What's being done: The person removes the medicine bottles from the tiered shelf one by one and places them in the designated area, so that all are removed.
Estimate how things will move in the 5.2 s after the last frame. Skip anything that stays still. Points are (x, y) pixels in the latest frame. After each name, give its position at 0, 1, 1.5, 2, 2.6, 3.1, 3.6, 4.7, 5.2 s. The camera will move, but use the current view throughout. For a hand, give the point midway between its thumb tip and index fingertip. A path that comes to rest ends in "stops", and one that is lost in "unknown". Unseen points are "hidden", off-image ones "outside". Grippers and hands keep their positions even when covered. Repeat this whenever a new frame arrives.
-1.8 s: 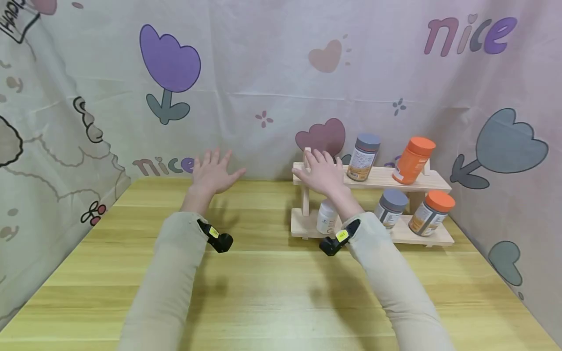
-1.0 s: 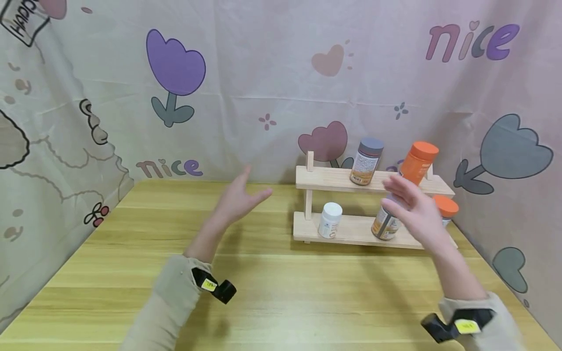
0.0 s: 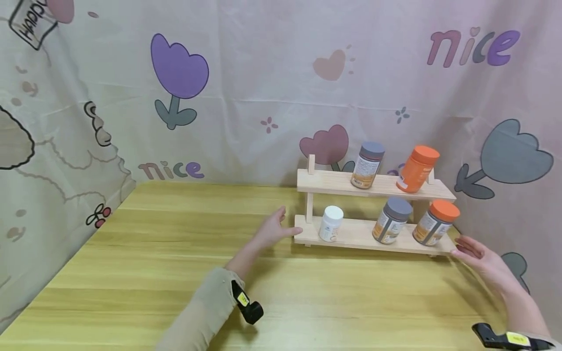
two-tier wooden shelf: (374, 211) (374, 210) (359, 210) (337, 210) (313, 209) (293, 210) (277, 210) (267, 208) (267, 208)
all-orange bottle: (418, 169) (418, 169) (402, 170) (380, 169) (355, 167) (334, 167) (318, 166) (308, 165) (308, 165)
gray-capped bottle with orange and white label: (368, 165) (368, 165) (352, 165) (329, 165) (304, 164) (283, 165) (267, 165) (256, 163) (256, 163)
orange-capped gray bottle: (436, 223) (435, 223) (419, 224) (397, 222) (373, 221) (352, 222) (337, 221) (325, 220) (325, 220)
gray-capped bottle with white label: (392, 220) (392, 220) (376, 221) (353, 221) (329, 220) (308, 222) (290, 222) (279, 220) (279, 219)
small white bottle: (331, 223) (331, 223) (314, 224) (291, 224) (266, 226) (244, 229) (226, 228) (215, 225) (214, 225)
left hand: (288, 218) (298, 228) (282, 229) (258, 231) (233, 232) (211, 235) (195, 234) (185, 230) (184, 231)
right hand: (457, 245) (444, 244) (429, 246) (409, 243) (388, 242) (369, 243) (354, 243) (343, 242) (345, 238)

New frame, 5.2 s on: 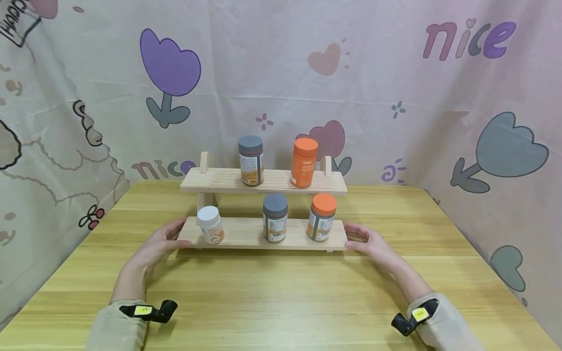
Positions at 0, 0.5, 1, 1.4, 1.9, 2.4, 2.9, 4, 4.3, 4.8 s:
all-orange bottle: (304, 163) (304, 163) (304, 163) (304, 163) (304, 163) (313, 158) (353, 152) (366, 198) (363, 201) (362, 202)
right hand: (342, 235) (370, 197) (337, 160) (310, 149) (301, 150) (311, 143) (354, 139) (369, 188) (365, 192) (363, 194)

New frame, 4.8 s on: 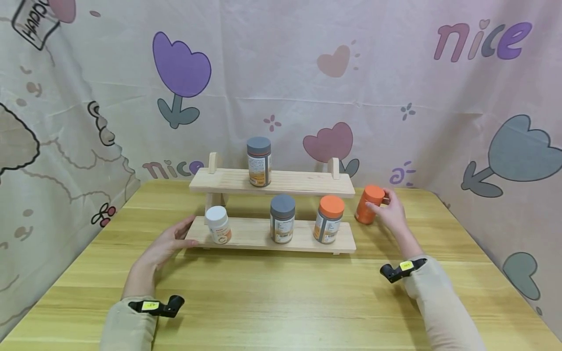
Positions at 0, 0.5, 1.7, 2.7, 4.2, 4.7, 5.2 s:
gray-capped bottle with orange and white label: (259, 162) (259, 162) (259, 162) (259, 162) (263, 163) (278, 158) (302, 153)
right hand: (371, 197) (376, 196) (360, 161) (277, 148) (257, 154) (273, 148) (299, 143)

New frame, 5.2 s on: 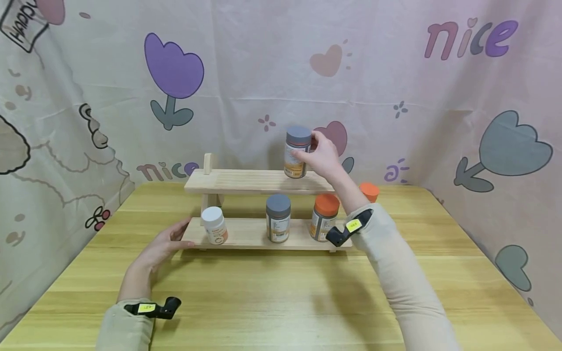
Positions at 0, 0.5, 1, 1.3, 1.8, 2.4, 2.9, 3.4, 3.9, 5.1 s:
gray-capped bottle with orange and white label: (297, 152) (328, 155) (362, 162) (385, 170) (407, 194) (397, 204) stops
right hand: (293, 142) (326, 145) (364, 152) (389, 162) (412, 185) (401, 197) (401, 200) (404, 200) (417, 195) (344, 200)

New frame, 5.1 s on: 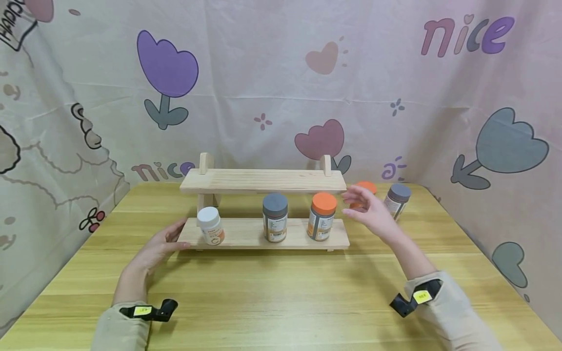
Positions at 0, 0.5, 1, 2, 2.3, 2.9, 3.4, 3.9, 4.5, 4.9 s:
orange-capped gray bottle: (321, 216) (321, 216) (322, 216) (353, 214) (370, 215) (372, 226) stops
right hand: (341, 199) (324, 207) (319, 207) (354, 205) (371, 206) (373, 218) (375, 219) (384, 205) (331, 199) (287, 206)

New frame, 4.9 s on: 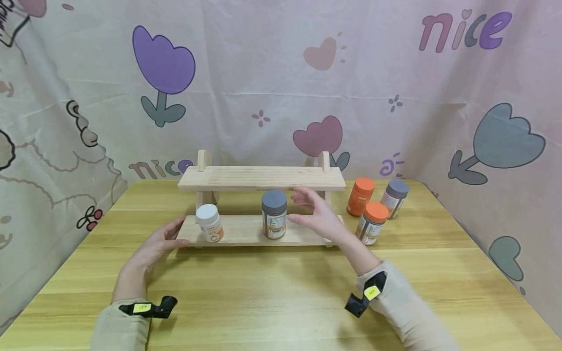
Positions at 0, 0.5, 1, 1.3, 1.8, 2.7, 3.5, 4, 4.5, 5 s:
gray-capped bottle with white label: (274, 214) (274, 214) (274, 214) (276, 216) (288, 215) (330, 207) (404, 189) (419, 198) (412, 213) (408, 222)
right hand: (286, 203) (273, 209) (267, 209) (270, 209) (282, 208) (329, 200) (410, 182) (426, 190) (419, 204) (414, 214)

